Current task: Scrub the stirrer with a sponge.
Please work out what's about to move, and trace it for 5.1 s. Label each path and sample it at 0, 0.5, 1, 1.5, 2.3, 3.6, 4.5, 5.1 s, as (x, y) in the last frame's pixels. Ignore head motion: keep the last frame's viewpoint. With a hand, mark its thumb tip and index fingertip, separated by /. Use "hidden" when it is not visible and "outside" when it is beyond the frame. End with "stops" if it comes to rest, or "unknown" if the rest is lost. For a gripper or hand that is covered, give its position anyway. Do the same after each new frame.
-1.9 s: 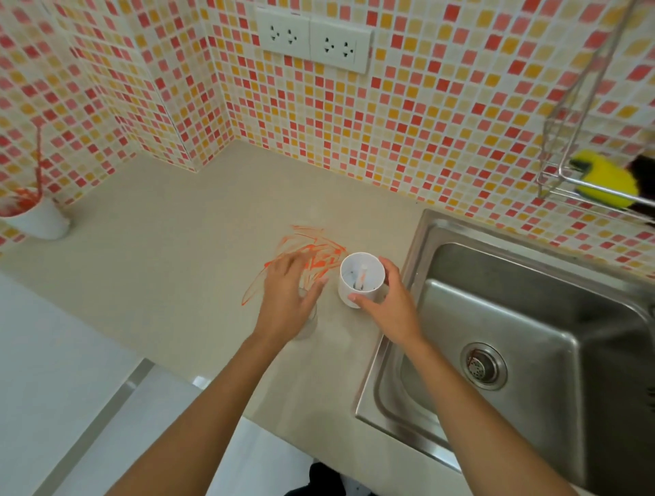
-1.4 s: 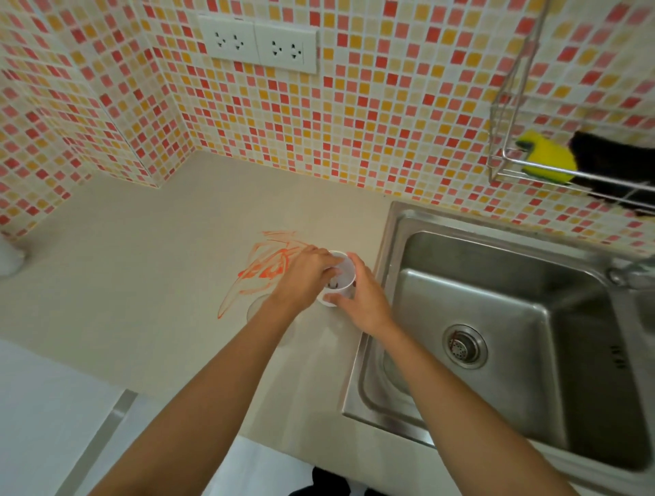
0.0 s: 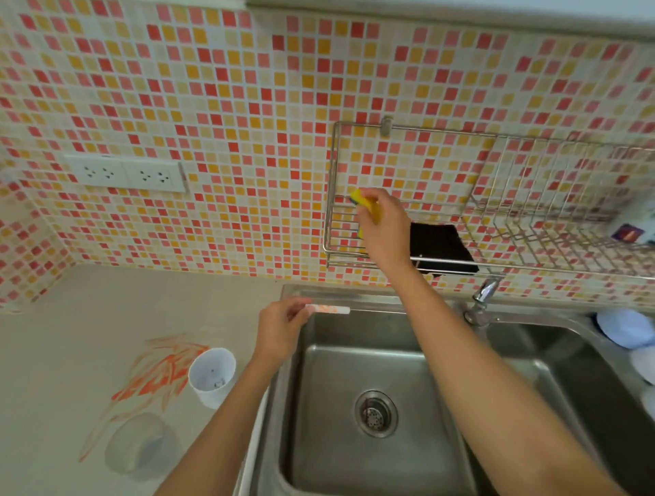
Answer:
small white stirrer stick: (329, 309) (396, 326) (417, 330) (413, 329) (414, 331) (422, 329) (430, 338) (457, 325)
yellow and green sponge: (364, 206) (410, 322) (424, 328) (417, 331) (420, 326) (430, 327) (450, 338) (489, 322)
left hand: (311, 306)/(312, 299) (385, 329)/(386, 328) (408, 330)/(406, 332) (407, 318)/(408, 330) (409, 324)/(410, 331) (416, 324)/(419, 332) (414, 330)/(423, 346) (442, 321)/(443, 323)
right hand: (362, 207)/(363, 195) (410, 329)/(406, 308) (425, 337)/(423, 314) (418, 348)/(418, 319) (423, 344)/(420, 318) (433, 343)/(431, 318) (448, 359)/(449, 332) (493, 329)/(500, 314)

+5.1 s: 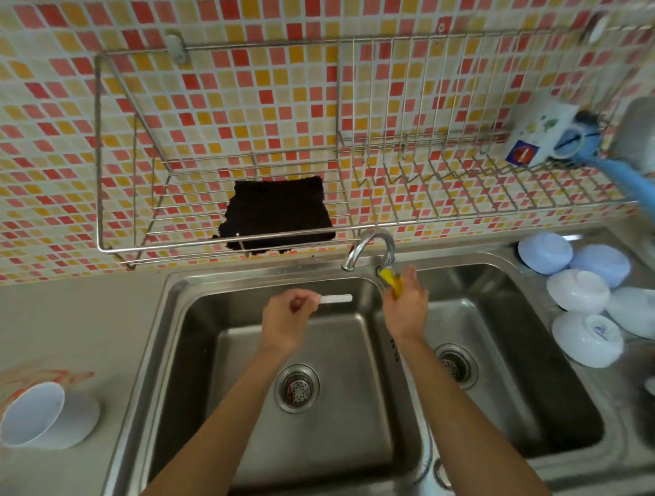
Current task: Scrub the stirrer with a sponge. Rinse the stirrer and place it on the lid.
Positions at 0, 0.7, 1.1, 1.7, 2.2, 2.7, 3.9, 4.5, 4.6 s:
small white stirrer stick: (335, 299) (360, 288) (348, 294) (320, 308) (277, 332) (282, 336) (259, 411) (116, 441) (64, 439)
yellow and green sponge: (390, 279) (389, 289) (401, 298) (368, 325) (343, 299) (348, 302) (322, 391) (257, 429) (238, 433)
left hand: (317, 297)/(319, 298) (352, 280)/(353, 273) (345, 280)/(346, 274) (316, 295)/(315, 285) (268, 321)/(267, 313) (272, 323)/(271, 317) (260, 397)/(255, 400) (94, 439)/(96, 440) (37, 439)/(39, 441)
right hand: (390, 289)/(398, 269) (390, 296)/(393, 276) (402, 307)/(411, 289) (358, 313)/(360, 304) (336, 300)/(331, 306) (341, 302)/(344, 315) (321, 402)/(317, 388) (252, 412)/(243, 419) (232, 422)/(227, 421)

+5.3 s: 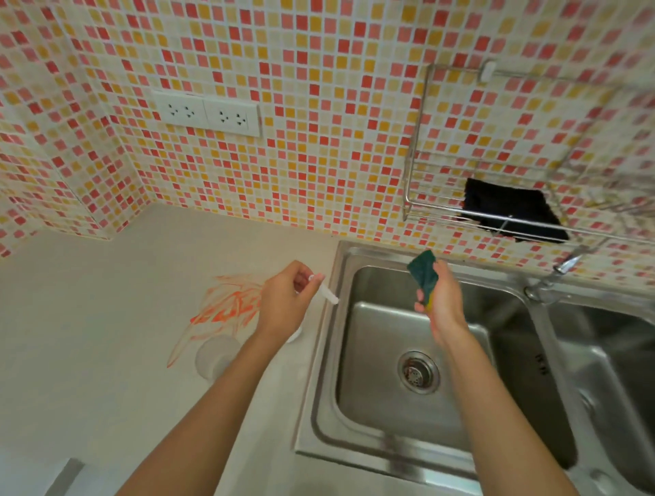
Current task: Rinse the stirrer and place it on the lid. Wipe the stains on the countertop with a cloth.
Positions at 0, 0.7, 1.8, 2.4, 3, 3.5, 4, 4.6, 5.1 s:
white cylindrical lid: (295, 334) (295, 334) (295, 334) (282, 313) (283, 313) (282, 309) (272, 329) (224, 347) (225, 347)
clear plastic cup: (217, 358) (217, 358) (217, 358) (217, 358) (217, 358) (217, 358) (230, 353) (210, 369) (214, 370)
small white stirrer stick: (326, 292) (380, 258) (279, 278) (273, 308) (274, 310) (279, 305) (235, 334) hidden hidden
yellow and green sponge: (424, 275) (455, 178) (439, 193) stops
left hand: (320, 274)/(312, 281) (377, 236)/(371, 239) (274, 262)/(271, 265) (273, 297)/(269, 297) (274, 296)/(270, 297) (267, 305)/(263, 280) (245, 373)/(218, 337) (238, 366)/(222, 335) (235, 370)/(227, 340)
right hand: (438, 266)/(420, 261) (474, 164)/(476, 160) (328, 303)/(336, 274) (264, 328)/(283, 291) (263, 329)/(281, 292) (262, 331)/(289, 293) (259, 348)/(274, 308) (217, 370)/(207, 314) (212, 375)/(219, 319)

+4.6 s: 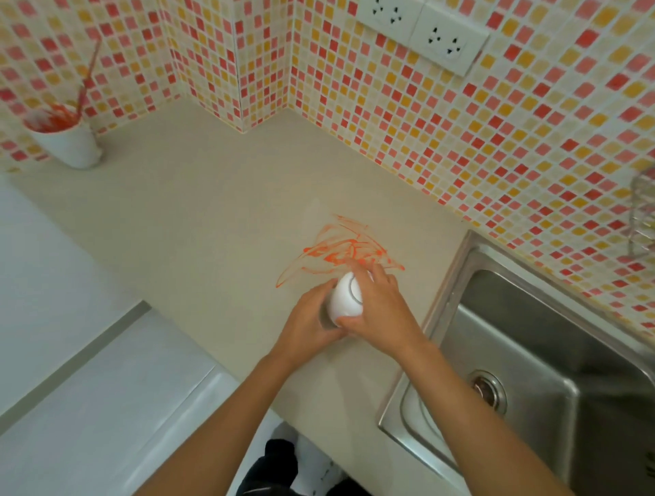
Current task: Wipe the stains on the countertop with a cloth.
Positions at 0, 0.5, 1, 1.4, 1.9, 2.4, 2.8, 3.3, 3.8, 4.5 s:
white cylindrical lid: (347, 298) (346, 298) (381, 313) (381, 313) (381, 313) (381, 313) (381, 313) (359, 300) (282, 187) (271, 152)
black cloth: outside outside outside outside outside outside (560, 318) (389, 332) (330, 264) (351, 235)
left hand: (358, 324)/(347, 284) (353, 326)/(346, 290) (398, 271)/(403, 246) outside outside outside (446, 301)/(397, 252) (372, 332)/(354, 276) (314, 224)/(270, 180) (295, 187)/(255, 141)
right hand: (339, 320)/(346, 259) (331, 321)/(351, 268) (504, 301)/(503, 332) outside outside outside (595, 313)/(609, 291) (389, 343)/(389, 325) (302, 270)/(305, 249) (327, 226)/(340, 210)

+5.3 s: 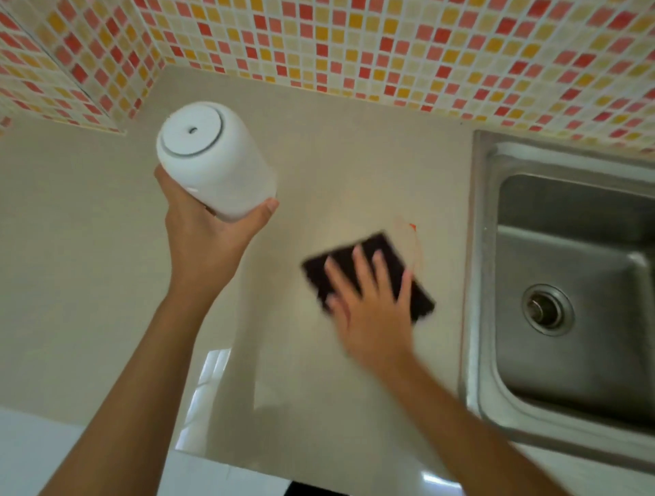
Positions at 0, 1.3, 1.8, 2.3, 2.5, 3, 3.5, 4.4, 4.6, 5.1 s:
white cylindrical lid: (215, 159) (228, 179) (192, 175) (198, 180) (190, 166) (170, 176) (152, 183) (278, 186) (292, 199) (303, 215)
black cloth: (366, 278) (374, 318) (402, 346) (437, 306) (427, 295) (276, 343) (269, 294) (411, 198) (426, 273) (435, 290)
left hand: (271, 198)/(183, 146) (284, 215)/(201, 165) (252, 213)/(160, 165) (260, 220)/(171, 169) (257, 206)/(172, 164) (237, 214)/(140, 168) (220, 217)/(130, 177) (316, 216)/(253, 176) (329, 229)/(268, 188) (336, 253)/(278, 198)
right hand: (336, 294)/(336, 258) (343, 341)/(340, 302) (361, 366)/(373, 322) (396, 306)/(427, 276) (384, 294)/(410, 263) (240, 373)/(247, 325) (230, 321)/(235, 280) (378, 197)/(396, 174) (391, 281)/(409, 249) (410, 297)/(415, 272)

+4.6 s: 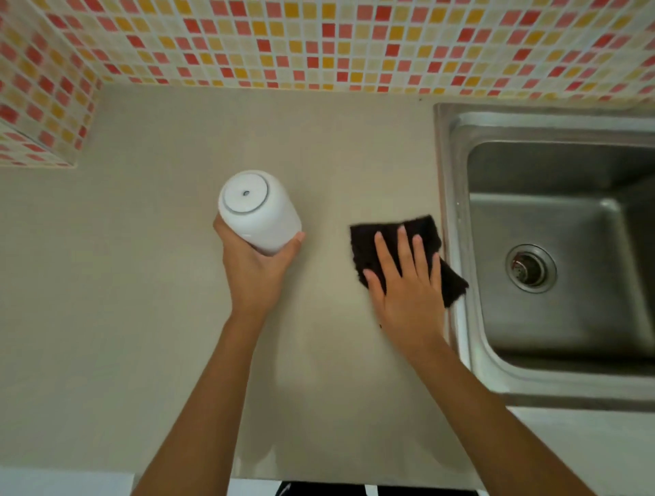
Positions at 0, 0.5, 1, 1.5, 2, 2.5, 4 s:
white cylindrical lid: (259, 211) (274, 225) stops
black cloth: (405, 260) (416, 273) (434, 255) outside outside outside outside
left hand: (302, 234)/(233, 203) (313, 256)/(245, 211) (442, 234)/(460, 255) outside unknown
right hand: (374, 273)/(386, 238) (394, 284)/(396, 259) (446, 272)/(435, 240) outside unknown

